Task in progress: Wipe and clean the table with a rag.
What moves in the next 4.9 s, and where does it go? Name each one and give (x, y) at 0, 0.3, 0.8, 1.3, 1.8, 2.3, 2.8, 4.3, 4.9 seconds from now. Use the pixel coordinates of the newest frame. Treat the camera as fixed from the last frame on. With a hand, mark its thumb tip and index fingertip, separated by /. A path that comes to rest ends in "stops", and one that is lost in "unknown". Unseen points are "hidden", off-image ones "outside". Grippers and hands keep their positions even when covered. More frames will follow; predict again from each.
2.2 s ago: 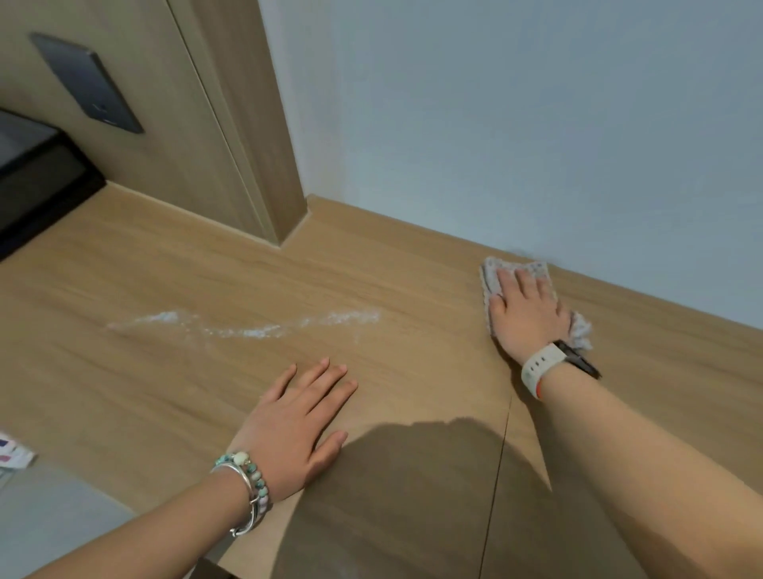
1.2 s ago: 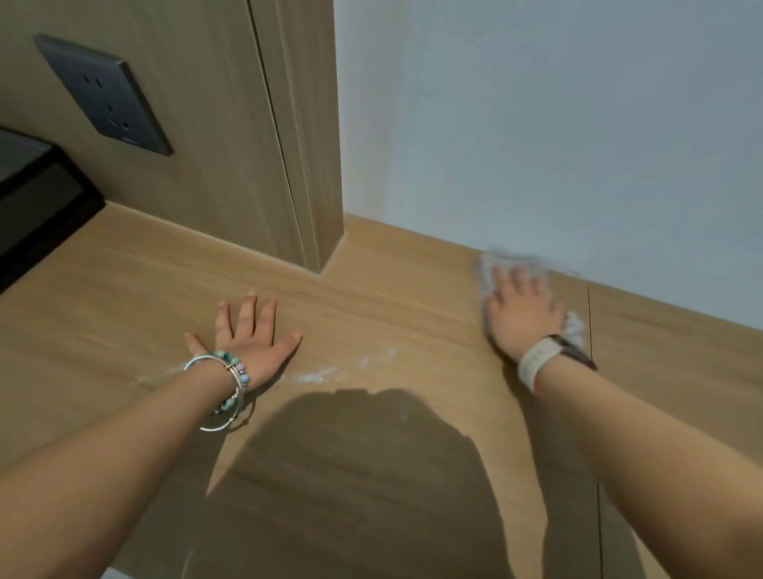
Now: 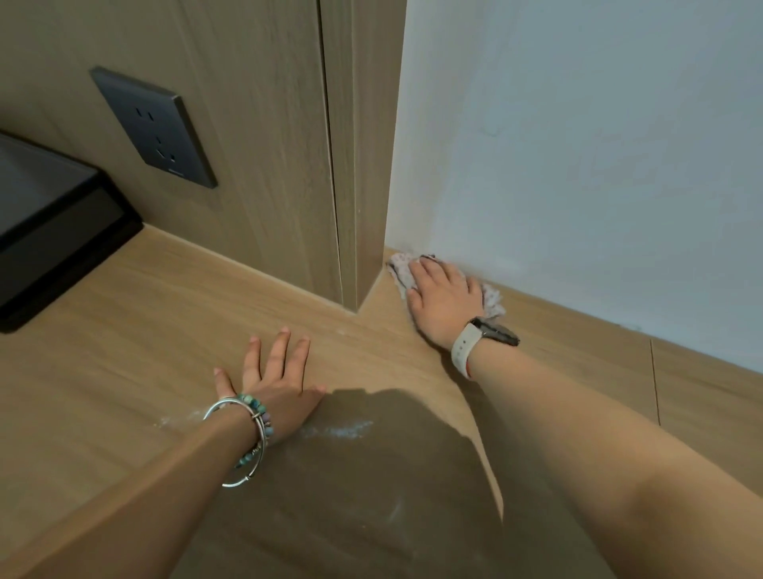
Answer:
small grey patterned rag: (434, 286) (460, 310) (626, 365) (596, 487) outside outside outside (334, 542) (415, 458)
left hand: (321, 375)/(304, 330) (317, 375)/(303, 331) (319, 374)/(304, 330) (322, 367)/(305, 331) outside/(339, 473) outside outside/(195, 522) (122, 477)/(142, 390) (107, 473)/(140, 387)
right hand: (412, 285)/(414, 258) (437, 320)/(431, 286) (590, 354)/(599, 324) (557, 473)/(567, 423) outside/(520, 573) outside outside/(355, 575) (286, 564)/(314, 469) (388, 455)/(393, 407)

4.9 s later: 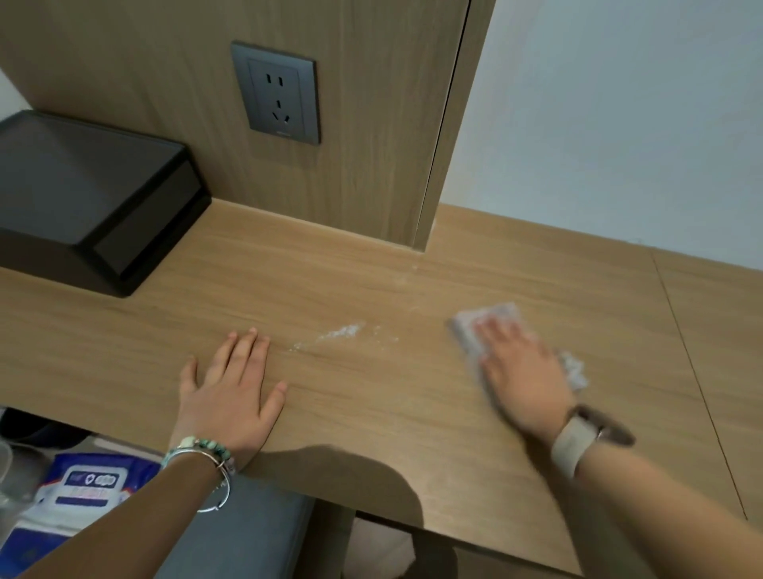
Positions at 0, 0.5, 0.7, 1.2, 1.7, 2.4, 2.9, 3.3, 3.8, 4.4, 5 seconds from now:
small grey patterned rag: (505, 346) (480, 322) (430, 332) (405, 318) (404, 288) (347, 350) (336, 347) (331, 356) (405, 343) (380, 452) (413, 410)
left hand: (280, 378)/(265, 326) (277, 381)/(259, 356) (270, 370)/(264, 350) (267, 362)/(257, 334) (255, 364)/(261, 321) (227, 358)/(214, 321) (225, 364)/(217, 335) (228, 366)/(226, 340) (264, 413)/(255, 366) (262, 460)/(264, 400) (240, 451)/(243, 388)
right hand: (486, 345)/(476, 316) (456, 320)/(456, 292) (407, 338)/(401, 305) (389, 319)/(376, 291) (381, 287)/(376, 264) (333, 376)/(306, 354) (329, 373)/(296, 353) (320, 374)/(288, 349) (387, 349)/(365, 320) (373, 477)/(335, 443) (386, 419)/(375, 377)

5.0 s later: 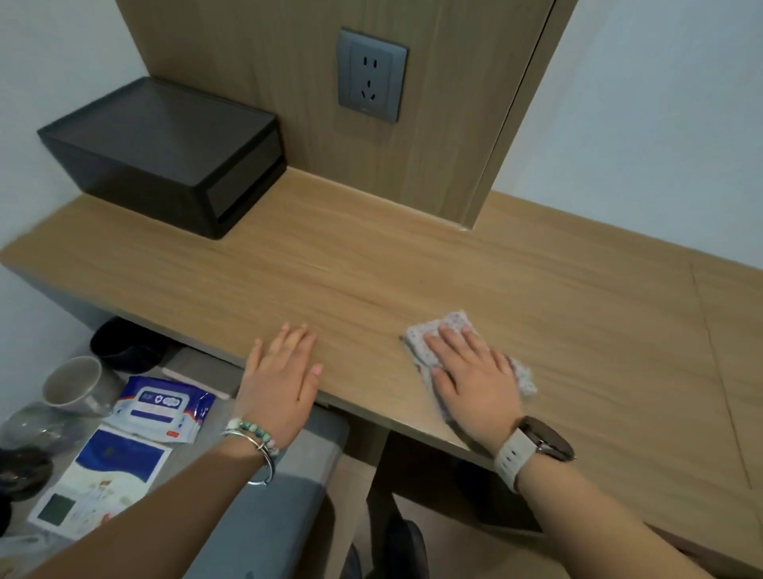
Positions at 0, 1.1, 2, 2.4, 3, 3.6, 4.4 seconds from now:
small grey patterned rag: (458, 356) (477, 388) (497, 369) (461, 362) (334, 315) (510, 369) (555, 449)
left hand: (319, 362)/(314, 322) (532, 396)/(504, 346) (486, 381)/(498, 366) (472, 388)/(479, 344) (342, 331)/(332, 294) (510, 386)/(528, 347) (523, 459)/(567, 443)
right hand: (435, 360)/(426, 326) (593, 433)/(587, 388) (628, 459)/(582, 401) (647, 469)/(580, 406) (607, 439)/(596, 413) (607, 441)/(588, 411) (632, 444)/(611, 411)

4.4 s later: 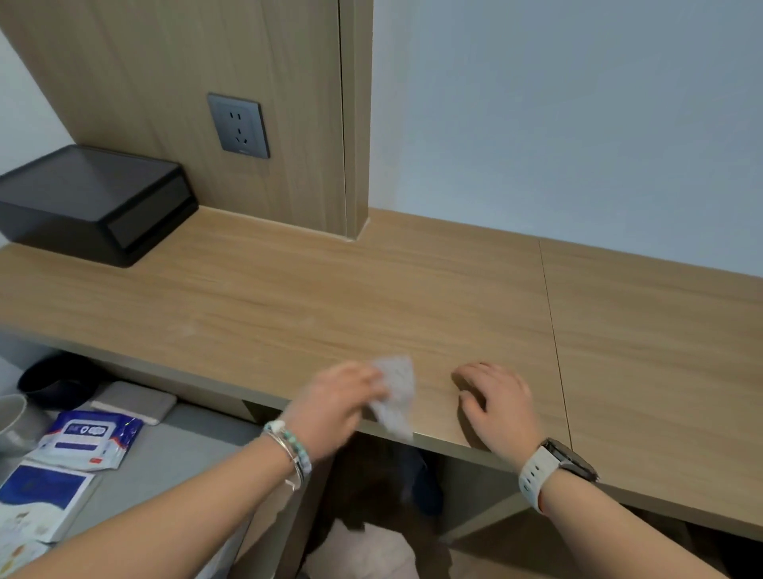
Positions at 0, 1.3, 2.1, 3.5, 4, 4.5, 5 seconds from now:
small grey patterned rag: (387, 392) (501, 364) (305, 319) (218, 289) (245, 267) (233, 271) (272, 331)
left hand: (363, 404)/(395, 384) (502, 376)/(512, 351) (291, 331)/(307, 313) (224, 295)/(233, 277) (246, 273)/(260, 251) (226, 276)/(248, 256) (257, 344)/(285, 313)
right hand: (463, 385)/(451, 363) (591, 425)/(585, 392) (419, 362)/(408, 344) (338, 306)/(339, 293) (351, 283)/(360, 262) (351, 282)/(355, 264) (390, 337)/(380, 323)

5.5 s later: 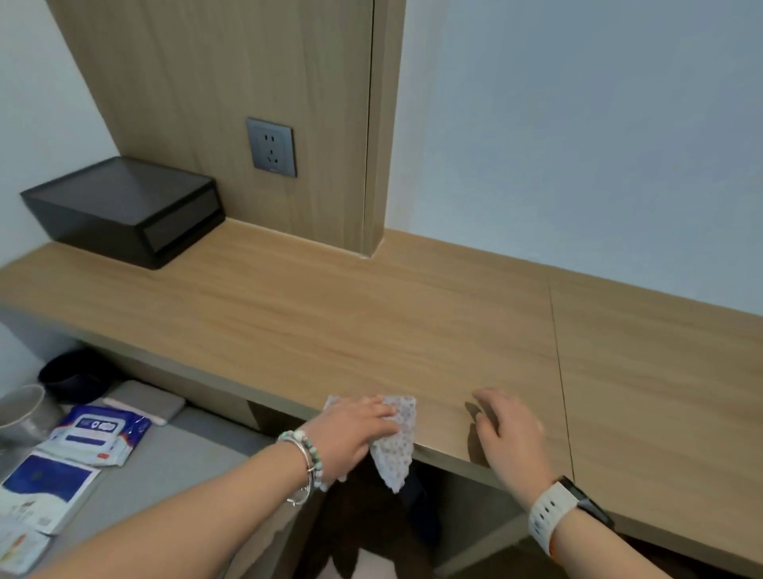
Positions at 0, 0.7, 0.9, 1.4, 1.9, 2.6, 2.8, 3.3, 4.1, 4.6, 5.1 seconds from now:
small grey patterned rag: (384, 432) (415, 394) (404, 391) (518, 402) (530, 424) (455, 363) (478, 329) (326, 398) (347, 555) stops
left hand: (368, 428)/(404, 410) (364, 373)/(364, 339) (337, 382)/(329, 347) (336, 387)/(325, 348) (338, 386)/(327, 347) (298, 339)/(278, 312) (289, 340)/(276, 312) (272, 331)/(274, 314) (295, 380)/(295, 351) (285, 503)/(288, 453) outside/(305, 535)
right hand: (479, 406)/(469, 383) (446, 426)/(440, 413) (397, 396)/(391, 358) (507, 402)/(499, 368) (517, 433)/(511, 389) (440, 359)/(437, 355) (468, 328)/(464, 318) (326, 401)/(301, 392) (436, 381)/(430, 354) (356, 504)/(342, 486) (341, 577)/(338, 555)

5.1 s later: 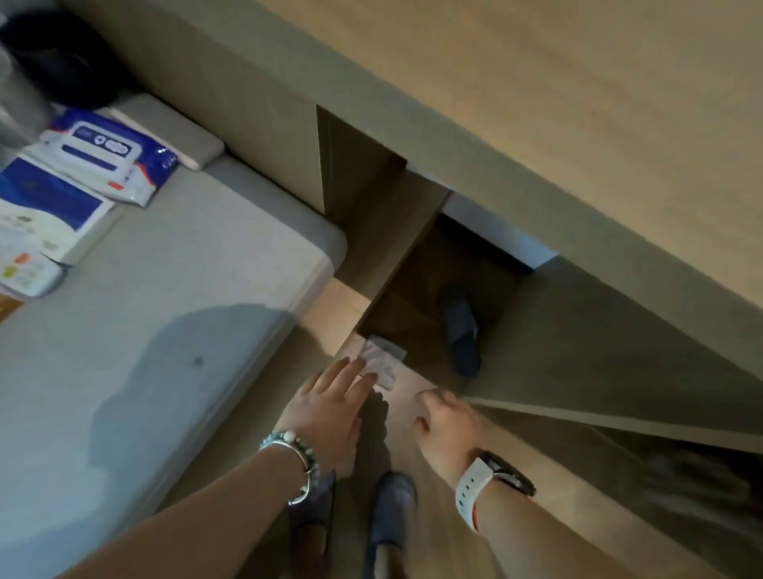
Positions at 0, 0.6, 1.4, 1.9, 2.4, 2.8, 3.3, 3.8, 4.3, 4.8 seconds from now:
small grey patterned rag: (380, 361) (380, 361) (390, 386) (430, 374) (662, 75) (453, 52) outside outside outside outside
left hand: (363, 407)/(379, 356) (369, 400)/(370, 376) (371, 388)/(373, 378) (430, 335)/(432, 290) outside outside outside outside outside outside
right hand: (415, 407)/(410, 383) (409, 412)/(407, 406) (401, 395)/(401, 376) (472, 359)/(480, 370) outside outside outside outside outside outside

